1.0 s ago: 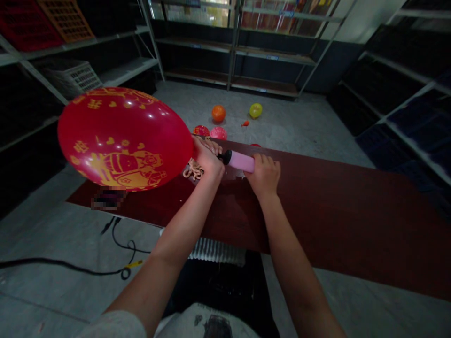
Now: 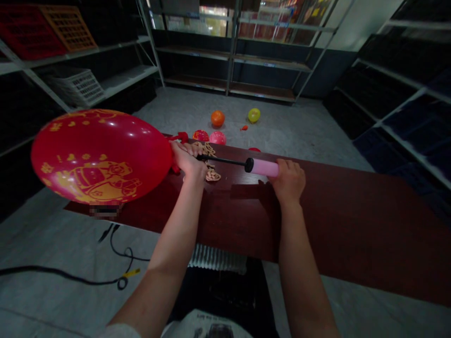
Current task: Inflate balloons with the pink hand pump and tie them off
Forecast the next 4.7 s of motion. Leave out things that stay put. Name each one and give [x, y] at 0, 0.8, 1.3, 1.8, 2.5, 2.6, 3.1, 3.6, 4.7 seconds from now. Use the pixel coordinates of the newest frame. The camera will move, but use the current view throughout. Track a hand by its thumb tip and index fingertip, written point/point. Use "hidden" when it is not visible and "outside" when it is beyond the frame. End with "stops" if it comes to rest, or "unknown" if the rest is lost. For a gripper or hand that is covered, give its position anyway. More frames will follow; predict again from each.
red balloon with gold print: [127, 144] [115, 132] [99, 133] [107, 132] [116, 131] [115, 132] [113, 144] [110, 156] [97, 149]
pink hand pump: [261, 167] [235, 169] [240, 168] [259, 165] [236, 168] [236, 168] [252, 165] [256, 165] [242, 167]
right hand: [272, 171]/[275, 163] [242, 178]/[247, 172] [249, 173]/[253, 166] [270, 169]/[273, 161] [242, 175]/[246, 168] [244, 174]/[247, 167] [265, 169]/[267, 162] [266, 170]/[270, 162] [255, 172]/[258, 166]

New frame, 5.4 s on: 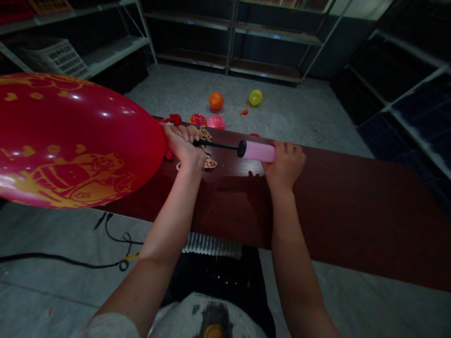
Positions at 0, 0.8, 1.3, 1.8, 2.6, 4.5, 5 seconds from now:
red balloon with gold print: [74, 141] [89, 133] [83, 139] [90, 125] [67, 127] hidden [267, 114]
pink hand pump: [256, 151] [244, 153] [265, 151] [244, 152] [249, 153] [248, 185] [241, 182]
left hand: [162, 121]/[177, 137] [173, 122]/[186, 138] [140, 117]/[166, 134] [173, 121]/[187, 138] [169, 123]/[180, 138] unknown
right hand: [268, 154]/[270, 145] [257, 156]/[258, 147] [282, 151]/[282, 144] [257, 156]/[259, 147] [263, 157]/[264, 147] [227, 186]/[230, 179] [232, 166]/[215, 144]

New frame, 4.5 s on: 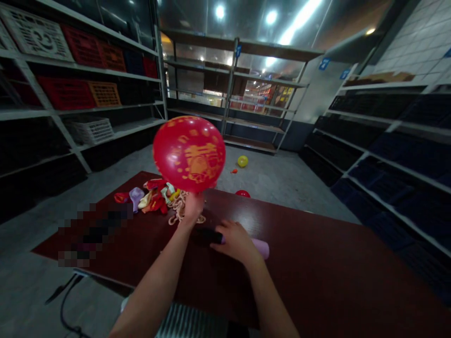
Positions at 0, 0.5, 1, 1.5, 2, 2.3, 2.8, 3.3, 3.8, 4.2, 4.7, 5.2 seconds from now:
red balloon with gold print: hidden [245, 181] [231, 168] [229, 171] [232, 173] [232, 171] [239, 172] [237, 174] [238, 174] [239, 174] [237, 176] [239, 173]
short beige string: hidden hidden hidden hidden hidden hidden hidden [207, 197] [219, 202] [215, 209] [222, 209] [224, 206]
right hand: [214, 243]/[216, 236] [218, 221]/[205, 201] [223, 208]/[219, 202] [228, 205]/[223, 205] [226, 201]/[222, 203] [227, 201]/[226, 200] [229, 201]/[228, 199] stops

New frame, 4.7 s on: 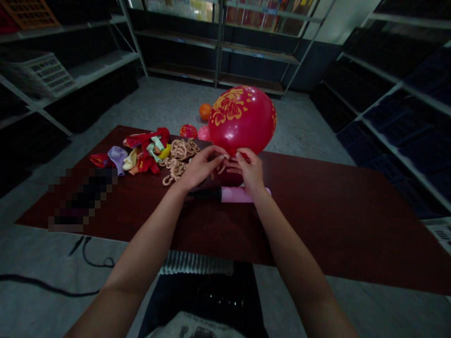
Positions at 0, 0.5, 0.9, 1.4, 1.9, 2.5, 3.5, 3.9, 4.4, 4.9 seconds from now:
red balloon with gold print: [242, 121] [245, 115] [248, 112] [254, 109] [226, 118] [222, 124] [227, 126] [235, 119] [234, 115] [233, 120]
short beige string: [223, 164] [225, 160] [222, 163] [212, 171] [228, 161] [233, 165] [241, 153] [234, 151] [224, 155] [227, 157]
left hand: [225, 157]/[227, 156] [224, 157]/[220, 155] [224, 162]/[221, 151] [214, 153]/[211, 156] [228, 158]/[231, 152] [227, 162]/[236, 153] [228, 153]/[230, 153] [229, 150]/[230, 150] [224, 147]/[223, 149] [228, 150]/[229, 150]
right hand: [235, 152]/[233, 151] [234, 153]/[232, 151] [232, 154]/[230, 153] [234, 153]/[232, 152] [225, 163]/[221, 162] [228, 158]/[228, 157] [239, 152]/[227, 150] [249, 146]/[239, 158] [231, 156]/[226, 166] [224, 162]/[222, 166]

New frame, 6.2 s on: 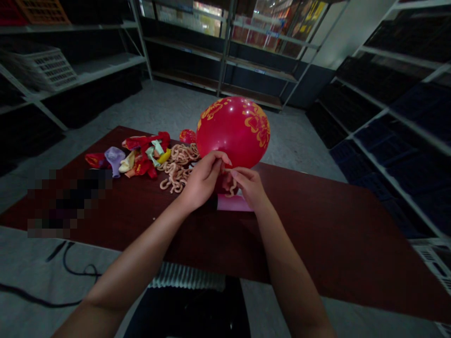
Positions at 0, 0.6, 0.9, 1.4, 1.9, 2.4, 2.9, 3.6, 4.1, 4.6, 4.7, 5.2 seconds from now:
short beige string: [230, 178] [236, 176] [227, 171] [220, 172] [226, 173] [229, 179] [225, 177] [219, 152] [222, 156] [217, 158] [217, 158] [218, 162]
left hand: [223, 160]/[231, 164] [228, 171]/[231, 170] [222, 163]/[221, 165] [225, 162]/[220, 165] [233, 167]/[228, 169] [236, 172]/[233, 173] [236, 171]/[235, 173] [216, 150]/[227, 165] [231, 169]/[235, 165] [227, 166]/[228, 167] stops
right hand: [229, 170]/[227, 180] [238, 165]/[234, 183] [228, 171]/[223, 169] [232, 172]/[228, 171] [226, 174]/[224, 167] [231, 170]/[226, 168] [226, 172]/[223, 174] [226, 168]/[223, 169] [236, 166]/[234, 166] [232, 169]/[228, 167] stops

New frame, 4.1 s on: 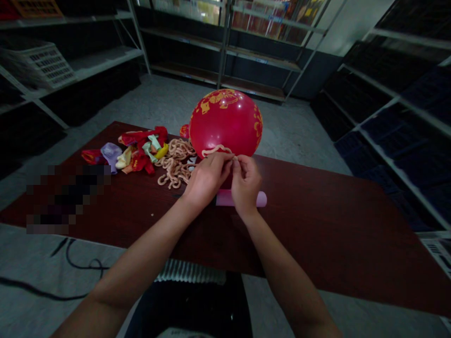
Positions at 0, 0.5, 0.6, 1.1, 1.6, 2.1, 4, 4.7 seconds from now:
red balloon with gold print: [225, 126] [228, 126] [228, 126] [238, 131] [225, 123] [231, 120] [240, 126] [253, 53]
short beige string: [220, 149] [216, 152] [215, 152] [216, 156] [217, 148] [216, 150] [202, 157] [222, 98]
left hand: [230, 163]/[234, 158] [226, 160]/[227, 161] [226, 160]/[226, 163] [223, 160]/[224, 164] [230, 166]/[234, 159] [221, 154]/[219, 158] [194, 136]/[198, 149] [247, 106]/[248, 108]
right hand: [235, 160]/[233, 160] [231, 163]/[227, 161] [232, 163]/[226, 161] [229, 164]/[225, 162] [232, 160]/[229, 160] [224, 163]/[221, 162] [214, 172]/[207, 174] [233, 165]/[227, 154]

